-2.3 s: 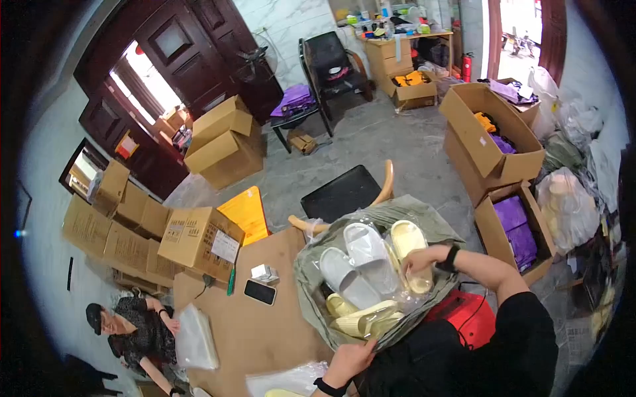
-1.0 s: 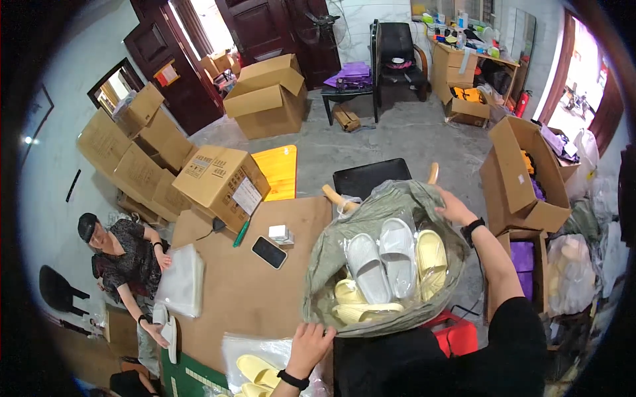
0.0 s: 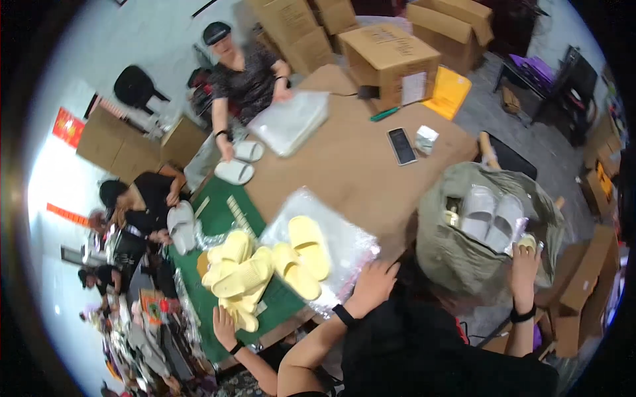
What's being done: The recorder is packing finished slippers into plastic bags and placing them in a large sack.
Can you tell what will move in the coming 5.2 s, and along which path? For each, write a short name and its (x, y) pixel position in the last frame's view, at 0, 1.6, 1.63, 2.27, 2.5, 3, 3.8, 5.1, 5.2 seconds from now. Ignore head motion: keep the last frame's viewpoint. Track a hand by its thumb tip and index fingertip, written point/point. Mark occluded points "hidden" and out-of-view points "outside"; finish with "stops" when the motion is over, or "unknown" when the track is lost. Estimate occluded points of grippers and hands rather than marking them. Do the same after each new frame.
pair of yellow slippers: (302, 256) (310, 248) (311, 247) (321, 254) (350, 272) (360, 279) (369, 286) (361, 295) (360, 295)
left hand: (394, 281)/(396, 265) (273, 272)/(264, 267) (275, 270)/(267, 265) (312, 240)/(309, 235) (319, 217)/(317, 211) (312, 280)/(308, 279) (339, 287)/(332, 278) (327, 286)/(323, 280) (320, 285)/(315, 280)
right hand: (514, 262)/(517, 247) (302, 261)/(310, 261) (303, 260)/(311, 259) (319, 254)/(318, 251) (327, 268)/(322, 269) (366, 282)/(362, 284) (368, 291)/(362, 286) (367, 297)/(356, 294) (364, 297)/(353, 292)

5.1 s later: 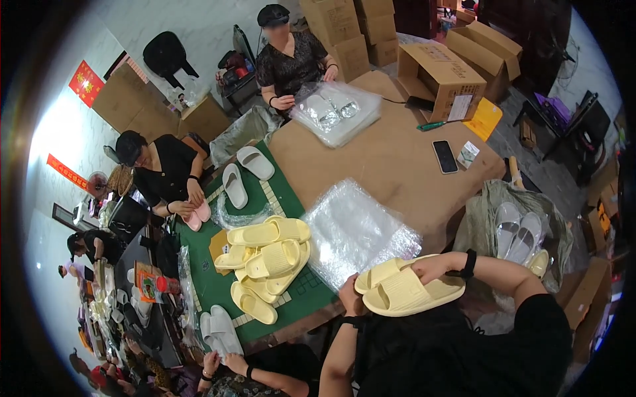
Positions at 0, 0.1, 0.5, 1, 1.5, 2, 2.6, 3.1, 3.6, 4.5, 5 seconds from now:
pair of yellow slippers: (409, 287) (408, 287) (403, 259) (379, 230) (355, 238) (361, 233) (393, 162) (396, 169) stops
pair of yellow slippers: (270, 246) (270, 246) (270, 246) (270, 246) (270, 246) (270, 246) (268, 247) (275, 242) (291, 213) (358, 249) (361, 244)
clear plastic bag: (358, 233) (356, 234) (350, 231) (351, 231) (352, 234) (360, 236) (394, 170) (398, 177) stops
left hand: (364, 280)/(359, 275) (359, 279)/(353, 272) (363, 276)/(363, 262) (387, 277)/(398, 262) (352, 256)/(354, 249) (389, 251)/(395, 244) (285, 255)/(262, 252) (297, 238)/(281, 235) (289, 217)/(289, 213) (357, 266)/(360, 269) (358, 283)/(362, 281)
right hand: (415, 290)/(402, 287) (411, 289)/(398, 285) (398, 271)/(402, 268) (377, 242)/(380, 238) (376, 236)/(367, 230) (389, 254)/(383, 237) (413, 180)/(410, 177) (388, 258)/(387, 250) (380, 260)/(377, 253) (374, 268)/(365, 266) (362, 267)/(359, 259)

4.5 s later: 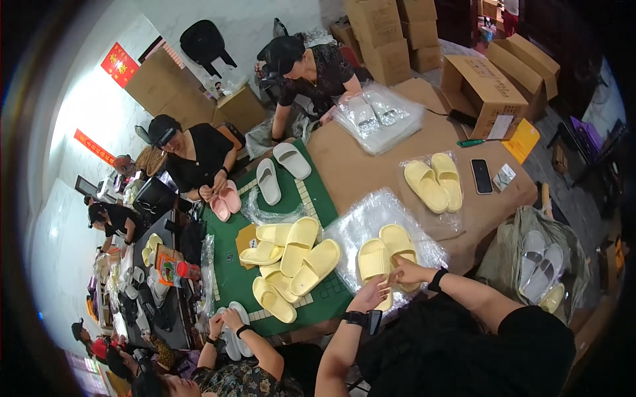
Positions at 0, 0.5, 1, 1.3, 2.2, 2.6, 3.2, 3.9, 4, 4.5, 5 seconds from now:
pair of yellow slippers: (388, 260) (390, 255) (387, 258) (388, 259) (391, 249) (407, 273) (424, 297) (423, 271) (424, 270) (401, 249) (391, 246)
clear plastic bag: (383, 243) (383, 243) (383, 243) (383, 243) (383, 243) (383, 243) (383, 243) (387, 243) (388, 243) (404, 243) (396, 244)
left hand: (383, 276)/(386, 279) (381, 292)/(385, 290) (374, 302)/(376, 299) (380, 297)/(382, 289) (395, 300)/(393, 290) (388, 296)/(387, 284) (376, 290)/(374, 288) (377, 274)/(376, 266) (380, 273)/(380, 263) (401, 281)/(403, 270) (376, 285)/(364, 271)
right hand: (399, 280)/(391, 277) (388, 277)/(386, 268) (379, 270)/(377, 262) (385, 268)/(389, 260) (390, 254)/(389, 249) (414, 274)/(410, 268) (424, 297)/(421, 295) (418, 275)/(420, 272) (415, 276)/(418, 273) (395, 266)/(399, 262) (384, 254)/(390, 249)

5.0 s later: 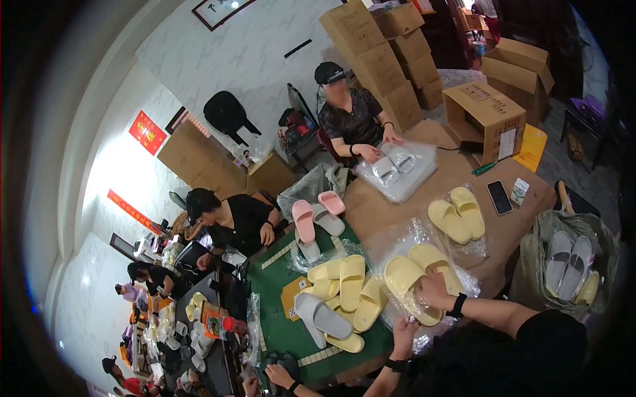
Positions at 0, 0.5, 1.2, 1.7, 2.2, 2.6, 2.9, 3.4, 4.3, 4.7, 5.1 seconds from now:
pair of yellow slippers: (422, 282) (415, 287) (411, 289) (434, 209) (458, 203) stops
pair of yellow slippers: (361, 293) (361, 293) (361, 293) (361, 293) (361, 293) (361, 288) (364, 283) (367, 276) (413, 295) stops
clear plastic bag: (422, 278) (419, 287) (417, 291) (432, 211) (459, 211) (460, 205) stops
left hand: (414, 320)/(402, 309) (420, 325)/(420, 316) (420, 323)/(422, 309) (419, 331)/(421, 324) (387, 318)/(381, 312) (379, 300)/(360, 297) (375, 289)/(360, 285) (380, 274)/(376, 273) (396, 285)/(391, 278) (388, 276)/(390, 267) (376, 301)/(374, 295)
right hand: (417, 291)/(423, 286) (414, 297)/(412, 285) (437, 305)/(421, 285) (464, 202)/(456, 193) (476, 231)/(473, 229) (449, 274)/(444, 263) (439, 300)/(435, 292) (453, 310)/(451, 303) (416, 313)/(412, 305) (393, 339)/(385, 331) (389, 284)/(380, 283)

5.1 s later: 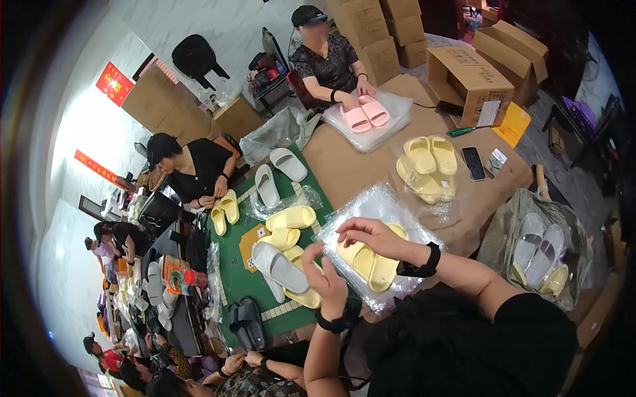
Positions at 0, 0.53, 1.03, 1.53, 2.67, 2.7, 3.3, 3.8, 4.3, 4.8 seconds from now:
pair of yellow slippers: (374, 258) (374, 258) (376, 255) (378, 247) (399, 264) (401, 268) (402, 282) (398, 260) (411, 261) (417, 241)
clear plastic bag: (378, 238) (378, 238) (378, 238) (378, 238) (378, 238) (378, 238) (378, 238) (362, 239) (366, 234) (363, 240)
left hand: (334, 256)/(332, 248) (414, 284)/(414, 271) (392, 302)/(389, 295) (395, 308)/(393, 295) (387, 289)/(388, 278) (386, 285)/(387, 274) (360, 269)/(360, 263) (353, 265)/(352, 261) (362, 262)/(361, 260) (349, 254)/(347, 257)
right hand: (349, 237)/(339, 236) (343, 248)/(336, 241) (369, 269)/(370, 261) (377, 261)/(383, 259) (418, 261)/(407, 256) (418, 264)/(407, 260) (410, 276)/(404, 274) (403, 269)/(405, 264) (408, 272)/(407, 264) (427, 242)/(426, 238)

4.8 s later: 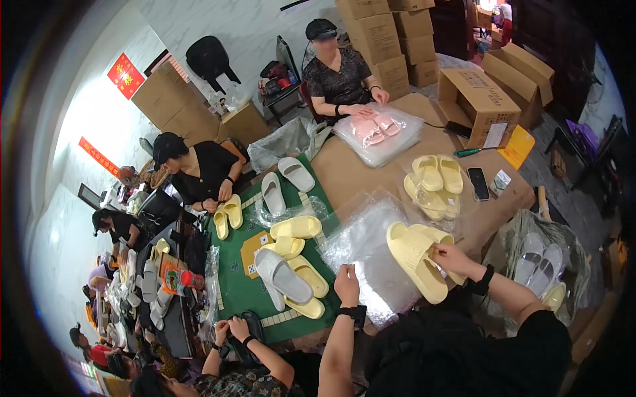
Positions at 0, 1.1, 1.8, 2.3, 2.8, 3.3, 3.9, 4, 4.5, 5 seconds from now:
pair of yellow slippers: (421, 256) (429, 251) (418, 259) (406, 296) (403, 261) (374, 249) (373, 263) (374, 266) (365, 262) (371, 259)
clear plastic bag: (370, 253) (371, 251) (365, 252) (375, 250) (372, 252) (374, 256) (370, 258) (375, 260) (371, 254) (382, 249)
left hand: (353, 266)/(350, 269) (381, 295)/(374, 285) (371, 292)/(369, 292) (362, 277)/(359, 270) (376, 277)/(374, 267) (380, 279)/(360, 270) (394, 311)/(396, 295) (394, 305)/(396, 287) (389, 293)/(386, 275) (404, 287)/(400, 266)
right hand: (431, 257)/(430, 254) (442, 244)/(439, 246) (432, 253)/(429, 254) (413, 288)/(407, 290) (409, 269)/(407, 264) (393, 258)/(391, 244) (379, 261)/(373, 250) (383, 261)/(377, 250) (397, 293)/(381, 247) (402, 256)/(392, 242)

